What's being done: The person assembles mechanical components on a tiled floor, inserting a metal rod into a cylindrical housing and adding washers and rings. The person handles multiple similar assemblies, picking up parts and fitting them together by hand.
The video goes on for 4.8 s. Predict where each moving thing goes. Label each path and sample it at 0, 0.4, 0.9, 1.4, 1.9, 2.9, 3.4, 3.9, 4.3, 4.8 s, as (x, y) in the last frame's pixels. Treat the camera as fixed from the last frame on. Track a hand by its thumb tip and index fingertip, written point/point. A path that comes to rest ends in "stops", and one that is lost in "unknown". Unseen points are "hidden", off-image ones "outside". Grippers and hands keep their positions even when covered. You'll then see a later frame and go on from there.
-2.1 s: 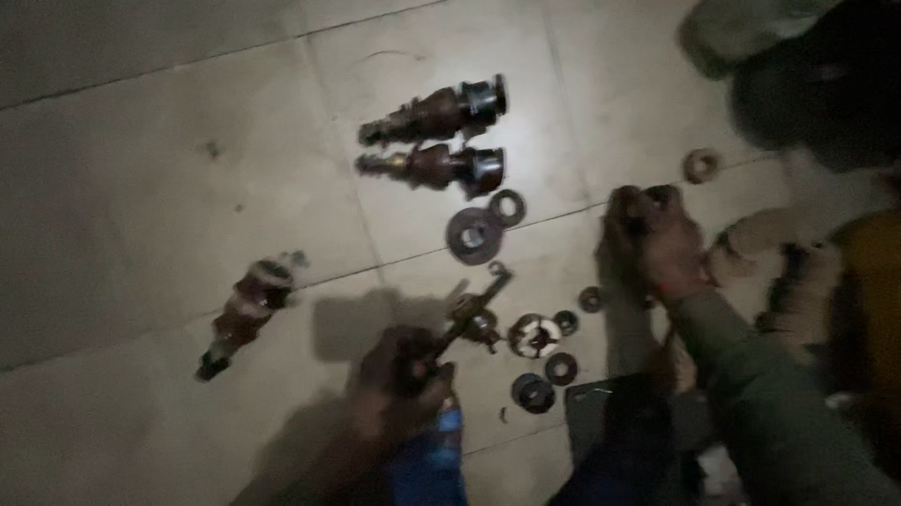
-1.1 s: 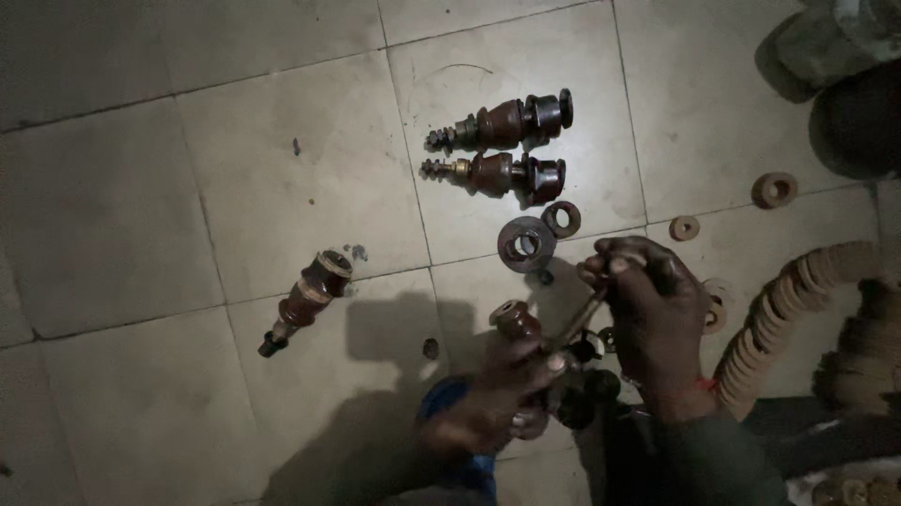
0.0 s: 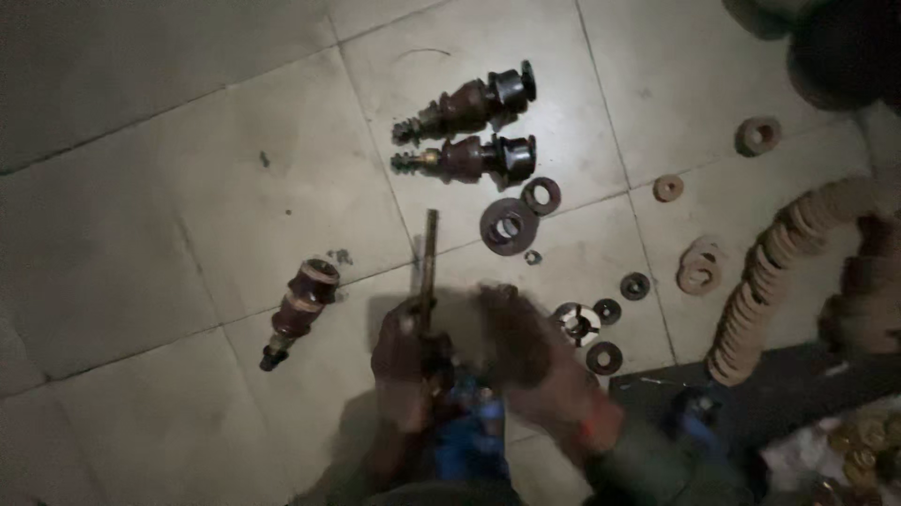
threaded metal rod with nuts: (427, 288) (460, 305) (487, 323) (466, 297) (444, 272) (462, 287) (455, 281) (473, 277) (483, 290) (535, 298)
brown ceramic insulator body: (503, 306) (502, 305) (552, 269) (489, 345) (441, 311) (457, 328) (450, 325) (462, 320) (472, 327) (510, 337)
tan cork ring: (697, 275) (697, 275) (697, 275) (697, 275) (697, 275) (697, 275) (697, 275) (697, 275) (675, 271) (627, 278)
left hand: (418, 323)/(425, 304) (450, 327)/(453, 324) (483, 363)/(473, 332) (468, 343)/(485, 349) (420, 307)/(458, 315) (446, 331)/(472, 332) (451, 327)/(470, 325) (468, 323)/(482, 324) (480, 343)/(487, 333) (522, 360)/(523, 337)
right hand: (483, 366)/(509, 296) (499, 329)/(500, 284) (548, 290)/(537, 242) (519, 357)/(488, 312) (598, 296)/(590, 235) (557, 312)/(561, 264) (768, 260)/(767, 231) (711, 297)/(719, 253) (679, 275)/(694, 239) (630, 288)/(628, 266)

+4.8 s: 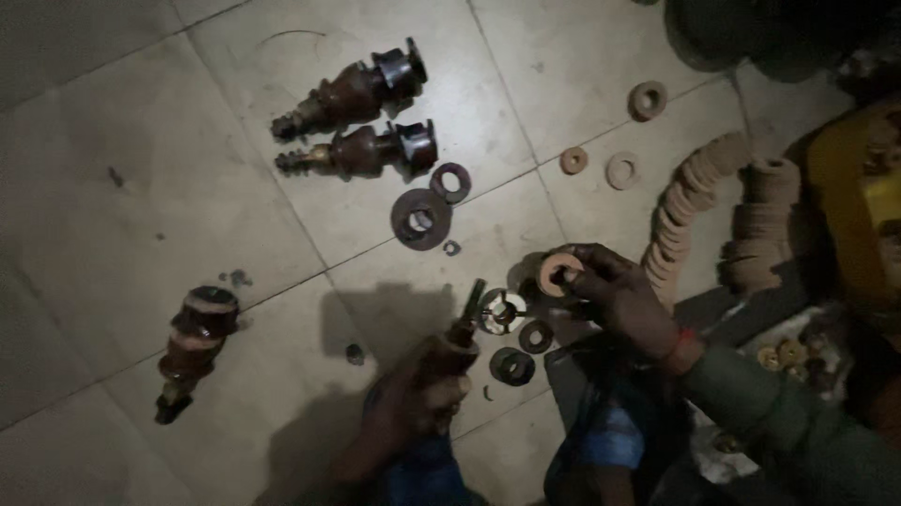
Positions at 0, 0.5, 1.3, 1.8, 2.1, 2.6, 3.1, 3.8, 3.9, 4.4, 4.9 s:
threaded metal rod with nuts: (469, 312) (471, 298) (437, 352) (425, 330) (431, 331) hidden hidden (371, 300) (378, 298) (407, 312) (402, 312)
brown ceramic insulator body: (448, 360) (445, 360) (427, 378) (417, 389) (420, 392) (429, 399) (429, 413) (374, 376) (379, 373) (402, 390) (396, 391)
dark ceramic cap with white notched face: (501, 311) (501, 311) (501, 311) (498, 305) (522, 273) (454, 350) (446, 367) (379, 329) (385, 327) (410, 341) (404, 340)
tan cork ring: (560, 274) (460, 329) (437, 352) (426, 363) (430, 369) (442, 375) (436, 394) (374, 352) (380, 349) (404, 364) (399, 366)
left hand: (463, 384)/(462, 356) (461, 383)/(461, 358) (422, 376)/(428, 355) (400, 349)/(427, 361) (404, 347)/(434, 356) (421, 357)/(445, 394) (407, 359)/(443, 406) (337, 340)/(377, 350) (352, 330)/(382, 339) (375, 334)/(414, 358) (374, 333)/(389, 342)
right hand: (564, 288)/(558, 263) (472, 341)/(459, 305) (449, 431)/(419, 389) (499, 338)/(451, 297) (512, 290)/(513, 233) (445, 354)/(440, 331) (451, 386)/(438, 346) (644, 268)/(645, 236) (637, 296)/(625, 258) (550, 280)/(553, 243) (605, 245)/(604, 222)

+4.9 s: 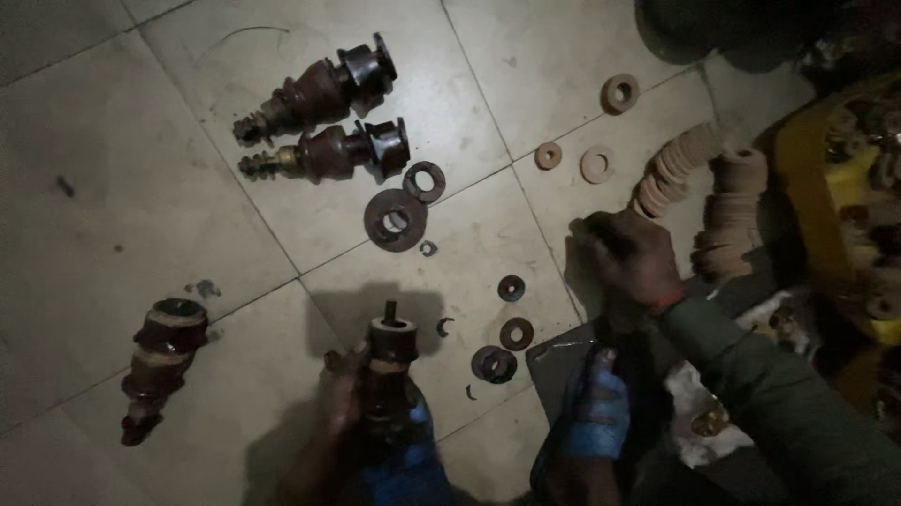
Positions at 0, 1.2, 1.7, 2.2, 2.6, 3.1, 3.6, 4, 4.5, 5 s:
threaded metal rod with nuts: (390, 312) (384, 308) (406, 314) (442, 339) (427, 343) hidden hidden hidden hidden hidden
brown ceramic insulator body: (387, 392) (378, 386) (397, 389) (413, 417) (399, 413) (384, 416) hidden hidden hidden hidden
dark ceramic cap with white notched face: (393, 340) (389, 336) (409, 340) (439, 365) (431, 361) (422, 374) (430, 383) (422, 373) (436, 384) (431, 377)
tan cork ring: (389, 367) (382, 360) (402, 367) (428, 394) (416, 391) (401, 403) hidden hidden hidden hidden
tan cork ring: hidden (624, 115) (521, 262) (460, 305) (435, 329) (431, 342) (466, 361) (442, 360) (451, 374) (443, 366)
small dark metal washer: hidden hidden (525, 264) (465, 306) hidden hidden hidden hidden hidden hidden
left hand: (362, 335)/(377, 344) (355, 343)/(389, 371) (379, 337)/(412, 351) (419, 355)/(454, 383) (401, 359)/(425, 359) (401, 373)/(421, 360) (417, 396)/(423, 365) (415, 379)/(428, 344) (426, 394)/(428, 364) (424, 386)/(430, 378)
right hand: (591, 238)/(590, 215) (624, 111)/(617, 111) (530, 271)/(511, 237) (471, 322)/(460, 294) (454, 344)/(441, 314) (455, 351)/(444, 333) (467, 339)/(470, 336) (472, 341)/(450, 310) (468, 328)/(458, 299) (460, 360)/(447, 294)

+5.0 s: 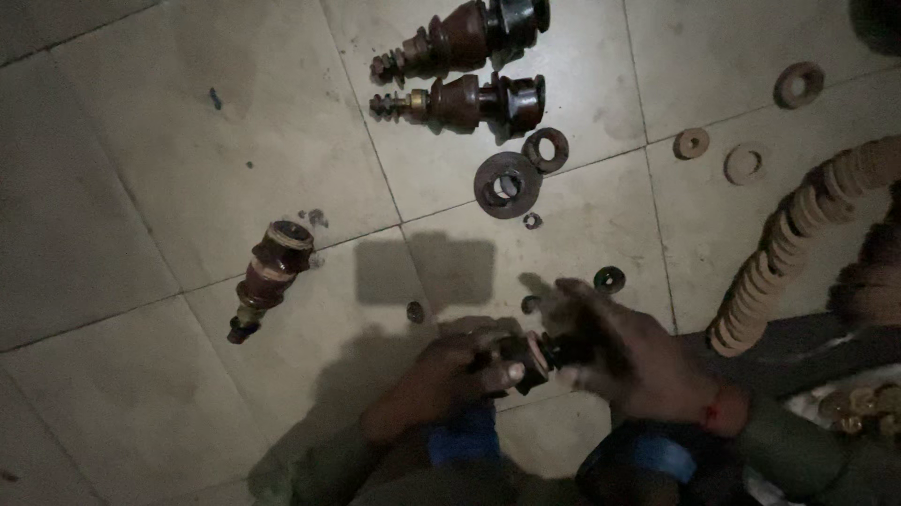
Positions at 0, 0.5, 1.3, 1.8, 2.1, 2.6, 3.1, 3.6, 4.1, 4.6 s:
dark ceramic cap with white notched face: (524, 360) (451, 324) (343, 270) stops
tan cork ring: (538, 351) hidden hidden hidden hidden hidden (355, 261) stops
threaded metal rod with brass collar and nuts: (417, 104) (417, 104) (417, 104) (417, 104) (415, 109) (443, 267) (542, 370) (524, 364) (519, 366) (514, 359)
brown ceramic insulator body: (455, 104) (455, 104) (455, 104) (455, 104) (456, 102) (467, 246) (524, 381) (502, 373) (499, 374) (493, 369)
dark ceramic cap with white notched face: (522, 104) (522, 104) (522, 104) (522, 104) (522, 104) (520, 203) (572, 355) (560, 354) (555, 360) (545, 351)
dark flat end washer: (541, 98) (541, 98) (541, 98) (541, 98) (541, 98) (539, 197) (596, 341) (591, 346) (586, 353) (575, 339)
left hand: (516, 367)/(518, 360) (446, 348)/(431, 317) (420, 304)/(411, 280) (513, 243)/(513, 209) (465, 118)/(483, 61) (490, 281)/(496, 235) (530, 421)/(536, 383) (498, 408)/(515, 335) (500, 411)/(510, 361) (488, 400)/(505, 356)
right hand: (569, 352)/(565, 278) (577, 361)/(570, 308) (589, 371)/(577, 330) (578, 398)/(565, 359) (572, 400)/(557, 362) (592, 360)/(593, 328) (577, 322)/(581, 315) (600, 334)/(588, 288) (593, 353)/(575, 319) (593, 307)/(565, 309)

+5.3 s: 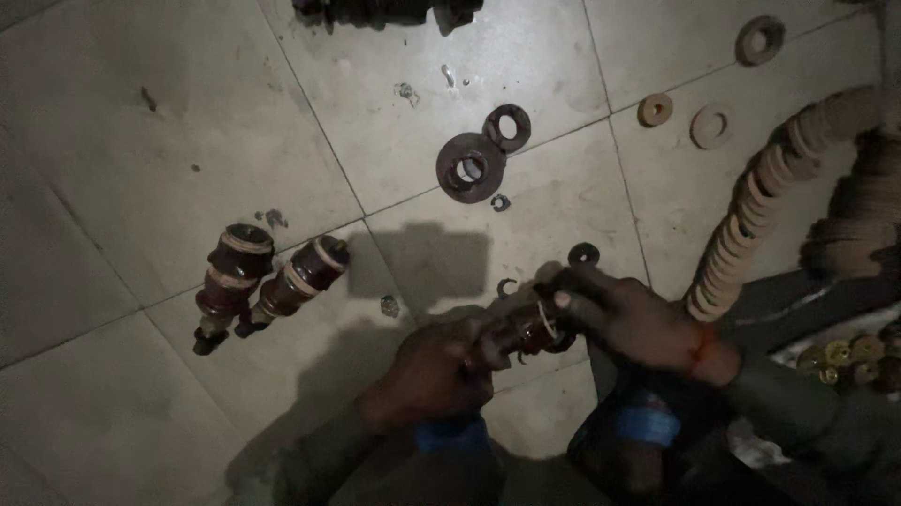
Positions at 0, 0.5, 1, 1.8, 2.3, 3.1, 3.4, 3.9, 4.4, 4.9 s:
threaded metal rod with brass collar and nuts: (503, 337) (458, 308) (390, 245) (390, 245) (390, 245) (395, 246) (417, 240) (493, 289) (494, 264) (484, 355)
brown ceramic insulator body: (486, 349) (444, 318) (425, 233) (425, 233) (425, 233) (427, 240) (424, 238) (466, 295) (453, 285) (508, 346)
dark ceramic cap with white notched face: (535, 326) (495, 286) (487, 220) (487, 220) (487, 220) (489, 226) (489, 222) (549, 280) (564, 272) (570, 269)
dark rubber ring: hidden hidden hidden (464, 224) (464, 224) hidden hidden hidden (490, 270) (555, 331)
dark flat end washer: (560, 302) (566, 293) (556, 301) (528, 304) (525, 307) (563, 276) (580, 262) stops
left hand: (485, 387)/(497, 324) (466, 336)/(462, 290) (537, 343)/(536, 311) (519, 313)/(511, 296) (516, 324)/(507, 292) (419, 270)/(400, 223) (422, 263)/(414, 215) (456, 322)/(455, 283) (453, 326)/(449, 298) (503, 380)/(502, 326)
right hand: (574, 307)/(567, 287) (568, 330)/(558, 274) (566, 321)/(563, 283) (529, 308)/(527, 291) (541, 325)/(531, 285) (515, 325)/(512, 282) (621, 270)/(633, 220) (536, 313)/(510, 245) (566, 300)/(570, 240) (533, 380)/(505, 328)

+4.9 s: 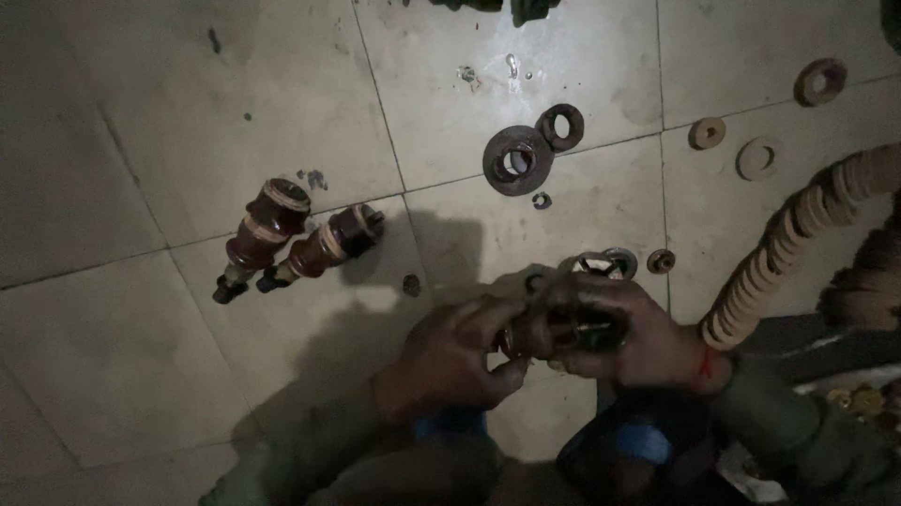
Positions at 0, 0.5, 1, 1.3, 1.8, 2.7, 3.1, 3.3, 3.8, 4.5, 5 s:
threaded metal rod with brass collar and nuts: (504, 340) (508, 351) (497, 365) (494, 366) (477, 293) (498, 304) (531, 314) (553, 325) (540, 360) (536, 368) (516, 365)
brown ceramic insulator body: (531, 335) (541, 345) (526, 359) (522, 363) (439, 307) (591, 298) stops
dark rubber ring: (574, 329) (577, 340) (558, 354) (563, 360) (628, 268) (550, 198) stops
left hand: (523, 365)/(529, 314) (532, 384)/(535, 335) (515, 399)/(524, 340) (507, 401)/(510, 361) (463, 335)/(447, 290) (470, 351)/(487, 310) (489, 331)/(528, 306) (508, 349)/(534, 298) (527, 373)/(541, 308) (525, 400)/(547, 321) (526, 390)/(529, 345)
right hand: (554, 369)/(534, 314) (587, 367)/(568, 287) (547, 389)/(544, 340) (566, 395)/(551, 347) (611, 293)/(628, 243) (595, 322)/(600, 256) (584, 355)/(607, 289) (550, 409)/(549, 369) (545, 401)/(527, 382) (545, 421)/(551, 393) (539, 401)/(533, 361)

